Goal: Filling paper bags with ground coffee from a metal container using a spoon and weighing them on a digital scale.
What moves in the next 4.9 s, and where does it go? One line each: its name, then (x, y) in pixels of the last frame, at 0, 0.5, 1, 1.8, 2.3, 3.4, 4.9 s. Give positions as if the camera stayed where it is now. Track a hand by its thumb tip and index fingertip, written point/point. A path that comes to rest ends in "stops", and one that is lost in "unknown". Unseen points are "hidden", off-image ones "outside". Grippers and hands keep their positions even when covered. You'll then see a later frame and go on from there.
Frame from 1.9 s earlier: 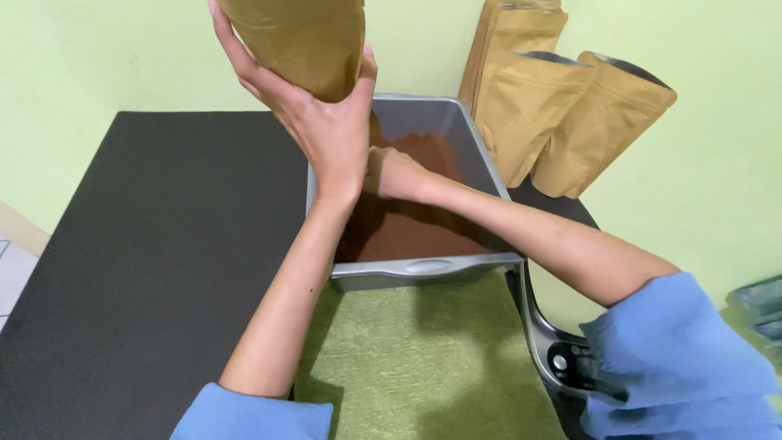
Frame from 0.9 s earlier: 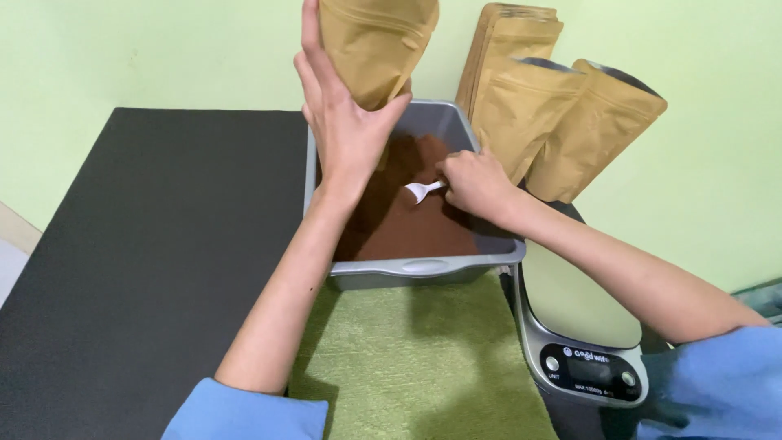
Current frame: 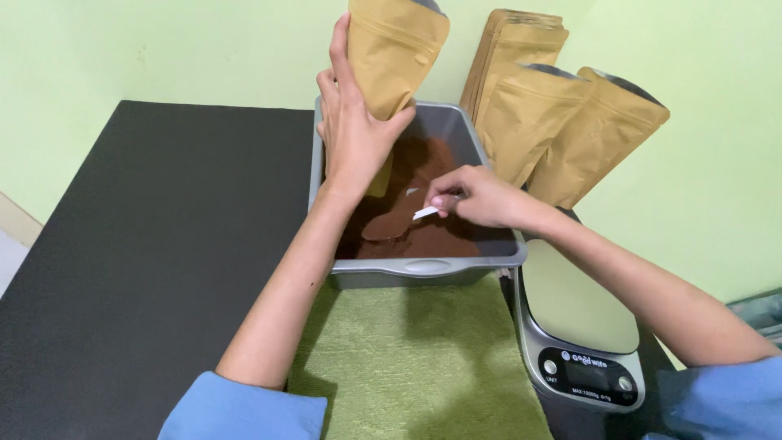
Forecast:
brown kraft paper pouch: (386, 86) (386, 93) (409, 106) (359, 65) (364, 70) (386, 96) (379, 82)
white plastic spoon: (413, 218) (514, 102) (496, 26) (440, 149) (379, 230) (521, 117) (455, 234)
left hand: (411, 107)/(343, 20) (406, 119)/(356, 39) (421, 138)/(396, 49) (387, 81)/(300, 2) (392, 83)/(303, 10) (411, 118)/(364, 64) (410, 99)/(343, 37)
right hand: (434, 200)/(434, 217) (550, 92)/(543, 110) (536, 7)/(527, 29) (471, 150)/(464, 140) (390, 214)/(389, 225) (548, 109)/(541, 125) (473, 209)/(461, 227)

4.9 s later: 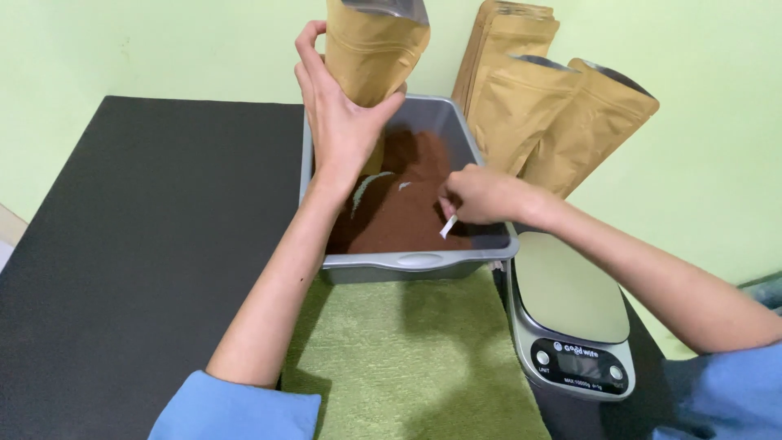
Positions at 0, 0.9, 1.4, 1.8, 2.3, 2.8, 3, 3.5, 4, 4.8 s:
brown kraft paper pouch: (368, 76) (375, 81) (383, 102) (396, 117) (360, 70) (362, 73) (366, 74) (369, 78) (376, 96) (370, 86)
white plastic spoon: (447, 229) (416, 209) (513, 78) (464, 53) (468, 92) (384, 193) (370, 221) (406, 200) (509, 94) outside
left hand: (399, 92)/(329, 29) (405, 100)/(343, 41) (408, 121)/(359, 63) (425, 141)/(383, 77) (394, 87)/(319, 27) (395, 88)/(323, 28) (397, 89)/(328, 29) (400, 95)/(335, 36) (405, 111)/(348, 59) (399, 103)/(338, 48)
right hand: (465, 203)/(454, 222) (439, 190)/(428, 205) (537, 66)/(534, 85) (487, 32)/(480, 45) (512, 87)/(500, 91) (416, 179)/(405, 185) (390, 206)/(386, 217) (448, 187)/(424, 195) (543, 90)/(537, 98) outside

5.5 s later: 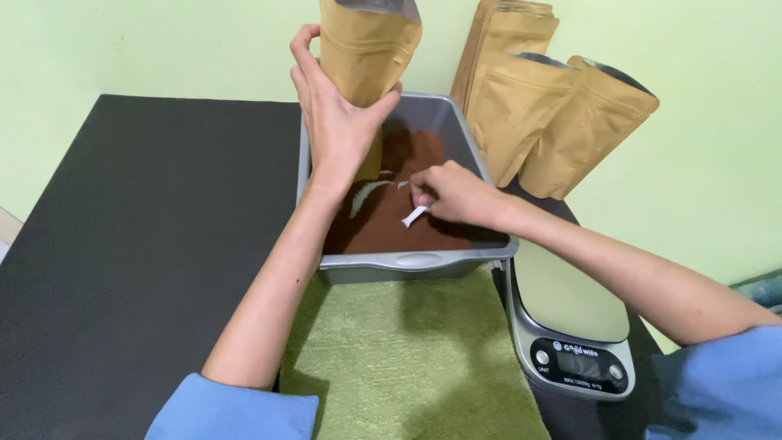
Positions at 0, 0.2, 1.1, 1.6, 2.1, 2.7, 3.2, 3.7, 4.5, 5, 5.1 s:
brown kraft paper pouch: (364, 77) (367, 77) (368, 91) (387, 103) (361, 80) (331, 60) (350, 66) (366, 85) (386, 108) (370, 88) (366, 85)
white plastic spoon: (412, 218) (379, 239) (480, 119) (466, 14) outside (380, 167) (368, 229) (437, 182) (490, 26) (471, 80) (468, 89)
left hand: (396, 91)/(326, 34) (398, 96)/(329, 37) (397, 105)/(338, 53) (409, 127)/(362, 61) (393, 99)/(326, 42) (371, 61)/(269, 9) (386, 75)/(303, 16) (396, 102)/(336, 46) (413, 130)/(364, 66) (396, 108)/(337, 50) (394, 102)/(333, 47)
right hand: (433, 198)/(426, 209) (392, 225)/(385, 236) (509, 109)/(503, 116) outside/(489, 12) (555, 12)/(532, 14) (399, 155)/(386, 163) (374, 216)/(369, 226) (465, 166)/(450, 178) (520, 18)/(516, 27) unknown

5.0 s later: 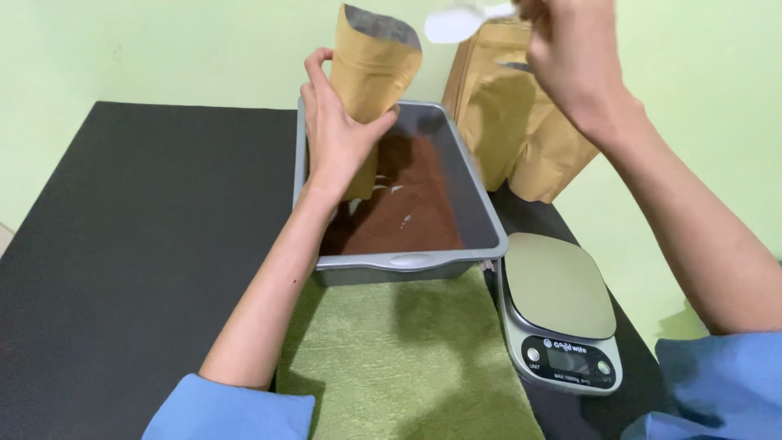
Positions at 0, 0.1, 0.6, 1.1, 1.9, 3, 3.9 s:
white plastic spoon: (464, 88) (461, 97) (446, 180) (414, 238) (432, 191) (475, 3) (370, 236)
left hand: (393, 115)/(337, 60) (391, 109)/(333, 57) (394, 108)/(335, 55) (394, 106)/(333, 53) (393, 109)/(333, 57) (398, 116)/(342, 66) (393, 97)/(327, 47)

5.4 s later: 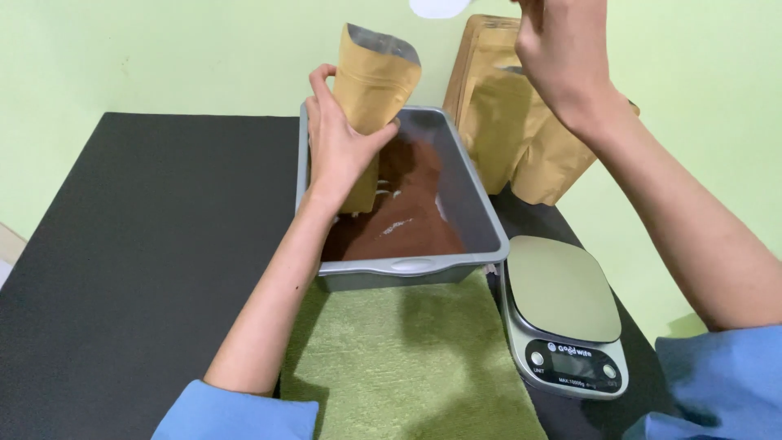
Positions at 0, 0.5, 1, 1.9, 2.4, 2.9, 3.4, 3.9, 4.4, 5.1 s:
brown kraft paper pouch: (369, 112) (356, 96) (357, 96) (364, 107) (392, 125) (354, 95) (339, 80) (341, 80) (350, 87) (369, 118)
white plastic spoon: (458, 4) (425, 186) (369, 243) (484, 112) (451, 59) (453, 87) (396, 146) (366, 230) (393, 225) (493, 72)
left hand: (396, 126)/(341, 77) (388, 108)/(324, 59) (390, 107)/(327, 60) (392, 119)/(336, 71) (412, 147)/(371, 86) (386, 110)/(319, 57) (373, 91)/(286, 36) (375, 89)/(291, 37) (383, 95)/(311, 47) (398, 134)/(345, 92)
right hand: (546, 18)/(530, 22) (449, 173)/(437, 175) (388, 226)/(375, 240) (508, 108)/(505, 116) (475, 41)/(474, 47) (490, 71)/(475, 78) (417, 137)/(408, 137) (375, 215)/(372, 224) (401, 209)/(399, 221) (523, 68)/(517, 75)

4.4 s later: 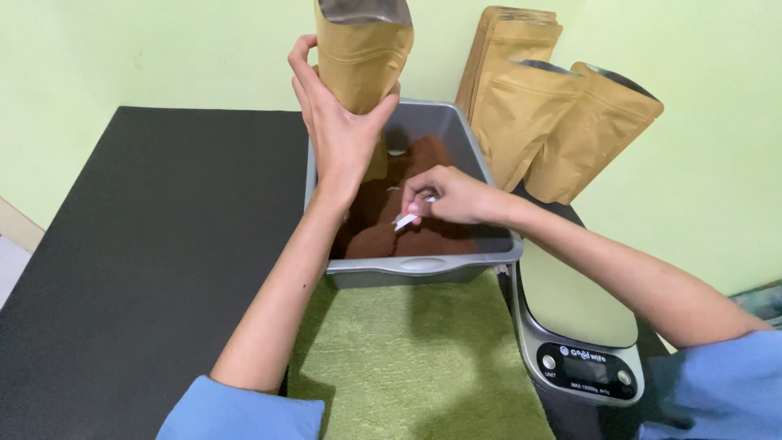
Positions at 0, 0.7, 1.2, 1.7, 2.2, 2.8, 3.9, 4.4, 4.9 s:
brown kraft paper pouch: (360, 83) (379, 114) (393, 116) (377, 102) (496, 161) (450, 296) (687, 231) (661, 224) (661, 224)
white plastic spoon: (402, 224) (508, 68) (433, 50) (506, 191) (518, 210) (537, 239) stops
left hand: (394, 91)/(321, 42) (409, 131)/(355, 87) (418, 137)/(371, 93) (413, 110)/(359, 74) (570, 179)/(480, 101) (448, 380)/(414, 288) (412, 398)/(384, 334) (373, 375)/(399, 357) unknown
right hand: (411, 208)/(408, 219) (540, 63)/(533, 71) (494, 11)/(461, 33) (541, 185)/(530, 188) (492, 271)/(526, 256) (477, 333)/(479, 327) (677, 279)/(677, 300) outside/(490, 371) (474, 434)/(449, 380)

